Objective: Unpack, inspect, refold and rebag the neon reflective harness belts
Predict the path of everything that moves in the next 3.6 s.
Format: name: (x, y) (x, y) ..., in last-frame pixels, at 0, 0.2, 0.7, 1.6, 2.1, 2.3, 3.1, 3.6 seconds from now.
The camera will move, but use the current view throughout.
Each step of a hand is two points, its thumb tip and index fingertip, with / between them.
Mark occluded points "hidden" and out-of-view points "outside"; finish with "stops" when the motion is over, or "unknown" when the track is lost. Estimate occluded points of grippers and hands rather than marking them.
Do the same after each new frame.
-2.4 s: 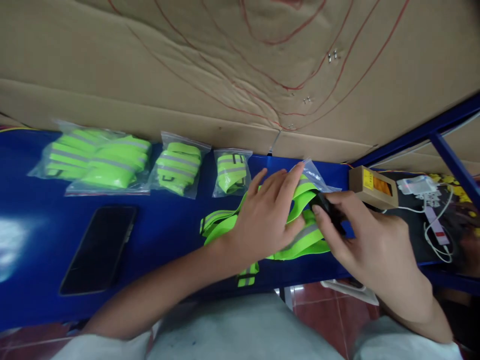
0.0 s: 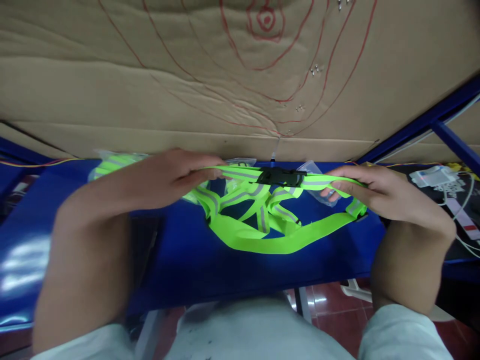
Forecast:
neon green reflective harness belt: (270, 200) (268, 197) (255, 189) (248, 194) (225, 221) (226, 226) (266, 180) (300, 172)
left hand: (221, 172)/(221, 172) (212, 168)/(227, 162) (183, 151)/(192, 150) (167, 149)/(181, 151) (175, 195)/(208, 189) (169, 218)/(196, 200) unknown
right hand: (331, 185)/(320, 185) (329, 181)/(317, 179) (346, 181)/(330, 177) (334, 189)/(320, 184) (246, 209)/(241, 193) (254, 197)/(241, 186) unknown

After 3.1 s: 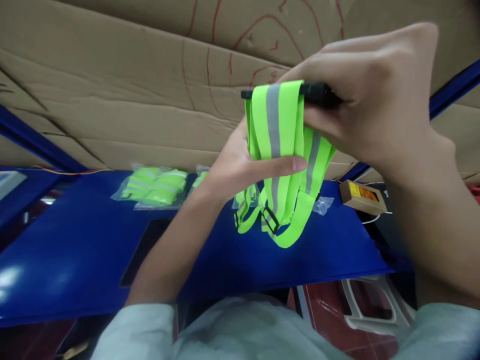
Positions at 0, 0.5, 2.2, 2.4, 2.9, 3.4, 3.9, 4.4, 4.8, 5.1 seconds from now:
neon green reflective harness belt: (283, 160) (296, 161) (345, 196) (312, 212) (258, 243) (254, 224) (247, 231) (247, 227) (246, 228) (242, 231)
left hand: (309, 163)/(289, 110) (333, 189)/(325, 181) (320, 274)/(324, 250) (278, 276)/(296, 256) (246, 250)/(254, 227) (216, 236)/(232, 210) (299, 257)/(313, 229) (290, 232)/(285, 214) (279, 222)/(289, 214) (283, 233)/(284, 216)
right hand: (272, 108)/(280, 103) (292, 100)/(324, 106) unknown

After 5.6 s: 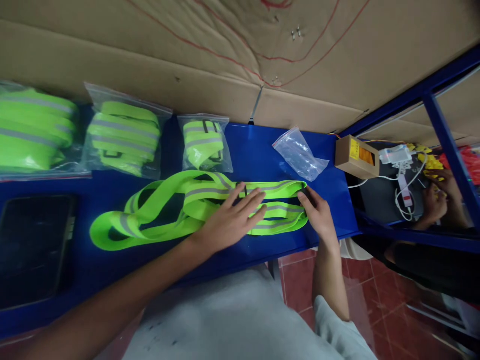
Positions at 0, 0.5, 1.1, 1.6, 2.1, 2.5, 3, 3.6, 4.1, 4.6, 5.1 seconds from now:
neon green reflective harness belt: (203, 205) (205, 205) (203, 208) (197, 212) (194, 214) (199, 222) (192, 221) (192, 217) (190, 218) (189, 218) (203, 211)
left hand: (259, 220)/(267, 209) (263, 223)/(268, 226) (262, 209)/(273, 191) (258, 213)/(256, 190) (258, 213)/(259, 189) (255, 215)/(258, 195) (242, 216)/(242, 205) (255, 224)/(256, 203) (250, 223)/(251, 200) (249, 222)/(251, 199) (259, 218)/(260, 195)
right hand: (300, 193)/(300, 184) (299, 193)/(301, 184) (295, 191)/(304, 182) (290, 195)/(301, 184) (296, 196)/(305, 182) (291, 203)/(286, 179) (296, 193)/(298, 176) (293, 196)/(290, 174) (278, 198)/(274, 179) (270, 195)/(281, 186) (261, 203)/(258, 188)

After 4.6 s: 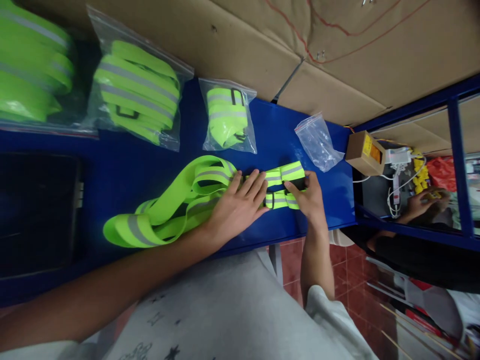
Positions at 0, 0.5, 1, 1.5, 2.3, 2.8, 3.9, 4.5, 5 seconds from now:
neon green reflective harness belt: (204, 196) (220, 190) (219, 190) (232, 189) (234, 188) (256, 181) (257, 179) (251, 179) (257, 181)
left hand: (268, 206)/(270, 183) (277, 203)/(279, 180) (271, 206)/(268, 178) (272, 205)/(270, 170) (254, 196)/(259, 172) (255, 204)/(255, 177) (254, 202)/(262, 190) (252, 201)/(257, 190) (259, 213)/(261, 187)
right hand: (287, 181)/(297, 174) (280, 188)/(277, 173) (283, 179)/(293, 173) (275, 187)/(271, 174) (264, 179)/(277, 166) (284, 174)/(299, 157) (286, 167)/(284, 146) (267, 174)/(261, 153) (263, 177)/(278, 157)

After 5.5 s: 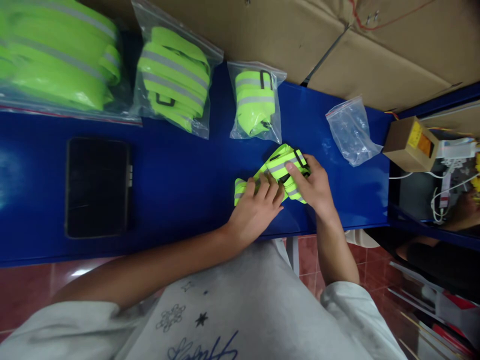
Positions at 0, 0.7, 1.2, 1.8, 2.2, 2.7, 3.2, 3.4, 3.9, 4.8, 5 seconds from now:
neon green reflective harness belt: (279, 172) (273, 175) (277, 183) (277, 183) (276, 185) (274, 186) (280, 188) (279, 184) (342, 157) (414, 168) (370, 157)
clear plastic zip bag: (353, 132) (353, 132) (353, 132) (353, 132) (353, 132) (353, 132) (353, 132) (353, 132) (353, 132) (325, 145) (306, 170)
left hand: (278, 204)/(281, 184) (274, 211)/(282, 203) (279, 211)/(289, 207) (275, 199)/(273, 172) (280, 206)/(285, 165) (277, 202)/(278, 191) (276, 198)/(287, 195) (275, 193)/(288, 180) (346, 127)/(343, 107) (333, 161)/(328, 116) (314, 181)/(311, 137)
right hand: (287, 165)/(292, 160) (276, 190)/(266, 180) (281, 220)/(270, 195) (276, 202)/(278, 168) (278, 206)/(283, 161) (280, 195)/(275, 163) (278, 208)/(281, 193) (276, 201)/(276, 186) (341, 172)/(337, 158) (410, 171)/(395, 161) (374, 169)/(360, 152)

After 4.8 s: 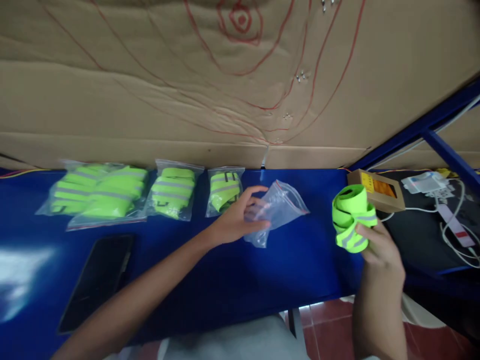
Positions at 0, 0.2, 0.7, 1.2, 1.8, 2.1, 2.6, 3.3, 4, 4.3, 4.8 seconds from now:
neon green reflective harness belt: (353, 217) (308, 216) (272, 231) (256, 251) (240, 235) (235, 240) (223, 247) (214, 250) (219, 248) (220, 249) (223, 255)
clear plastic zip bag: (275, 211) (263, 235) (233, 261) (226, 274) (221, 266) (221, 271) (230, 256) (225, 246) (228, 245) (229, 247) (231, 254)
left hand: (273, 226)/(267, 192) (259, 247)/(258, 209) (250, 248)/(253, 225) (245, 257)/(251, 243) (233, 244)/(237, 225) (237, 247)/(238, 236) (234, 235)/(237, 223) (219, 220)/(225, 216) (222, 217)/(226, 223) (226, 221)/(230, 225) (231, 226)/(235, 229)
right hand: (347, 222)/(342, 212) (308, 227)/(304, 211) (272, 241)/(272, 230) (258, 259)/(263, 248) (245, 217)/(246, 207) (239, 219)/(243, 212) (241, 233)/(236, 205) (244, 229)/(244, 222) (254, 224)/(260, 229) (249, 227)/(252, 230) (247, 232)/(248, 232)

